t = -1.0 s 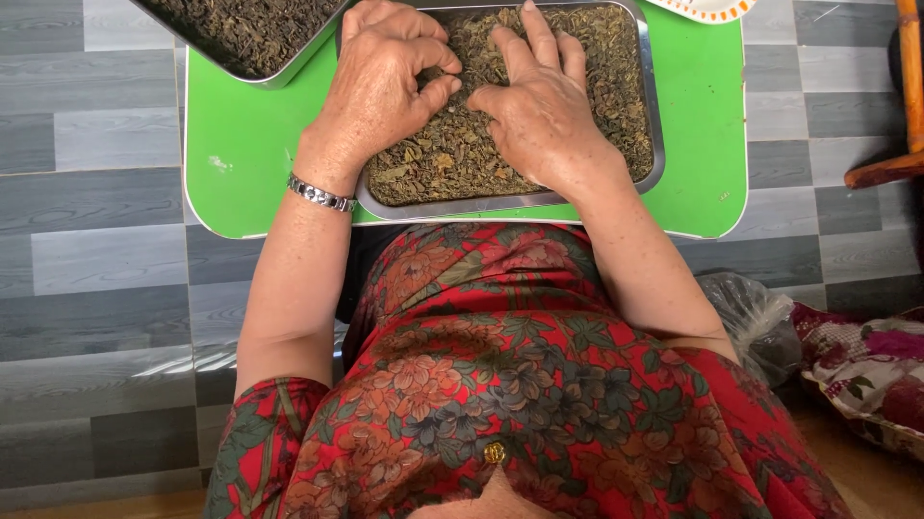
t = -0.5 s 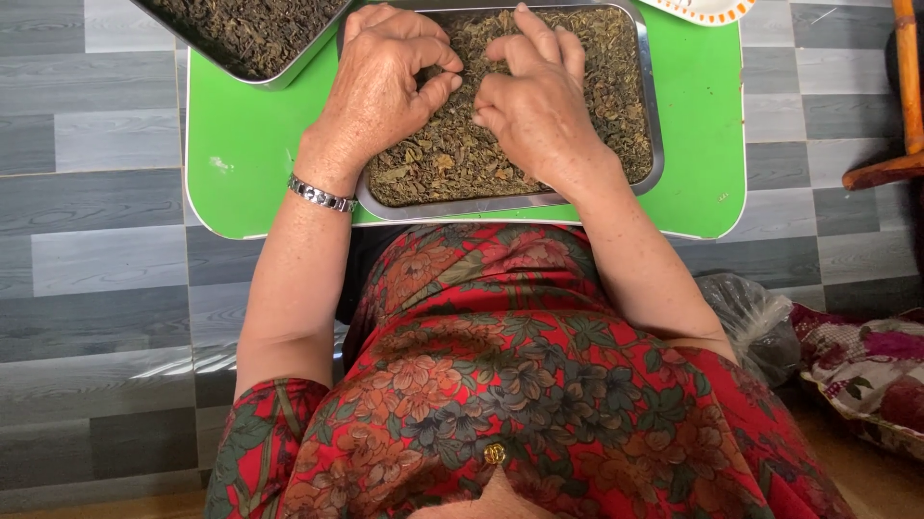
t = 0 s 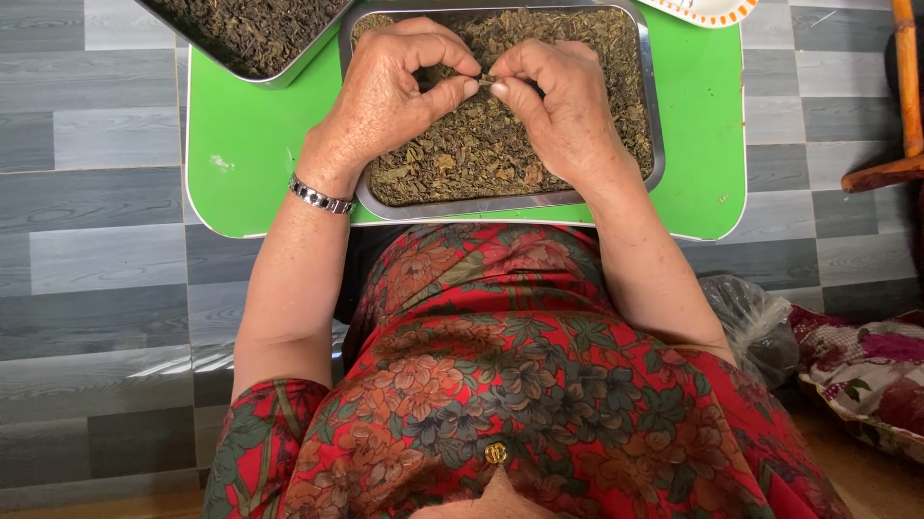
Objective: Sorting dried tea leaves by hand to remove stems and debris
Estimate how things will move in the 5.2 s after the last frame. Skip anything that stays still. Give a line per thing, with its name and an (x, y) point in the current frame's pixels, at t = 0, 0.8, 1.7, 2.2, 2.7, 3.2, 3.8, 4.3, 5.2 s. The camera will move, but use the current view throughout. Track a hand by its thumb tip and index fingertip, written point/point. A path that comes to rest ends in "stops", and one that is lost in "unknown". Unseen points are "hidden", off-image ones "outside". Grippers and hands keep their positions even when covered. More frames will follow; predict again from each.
left hand: (480, 80)/(477, 72) (466, 70)/(466, 67) (476, 91)/(479, 78) (477, 132)/(467, 113) (443, 99)/(453, 90) (447, 96)/(453, 84) (451, 91)/(455, 81) (460, 91)/(460, 83) (470, 82)/(464, 87)
right hand: (487, 80)/(496, 83) (468, 160)/(483, 121) (501, 91)/(484, 94) (498, 106)/(502, 93) (468, 157)/(454, 141) (472, 144)/(470, 139) (480, 155)/(471, 143) (483, 132)/(484, 134) (498, 84)/(503, 84)

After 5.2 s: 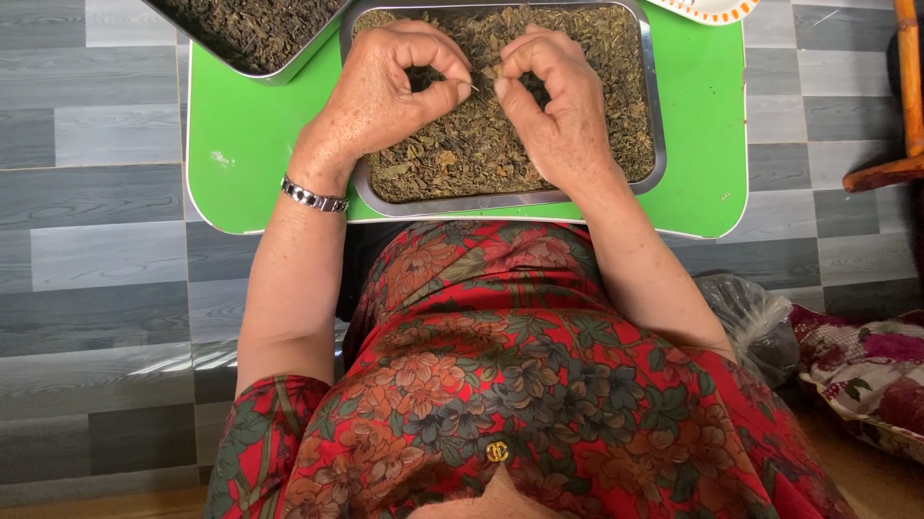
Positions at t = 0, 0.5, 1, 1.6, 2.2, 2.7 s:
right hand: (500, 82)/(504, 82) (473, 158)/(478, 152) (480, 156)/(484, 161) (487, 103)/(491, 107) stops

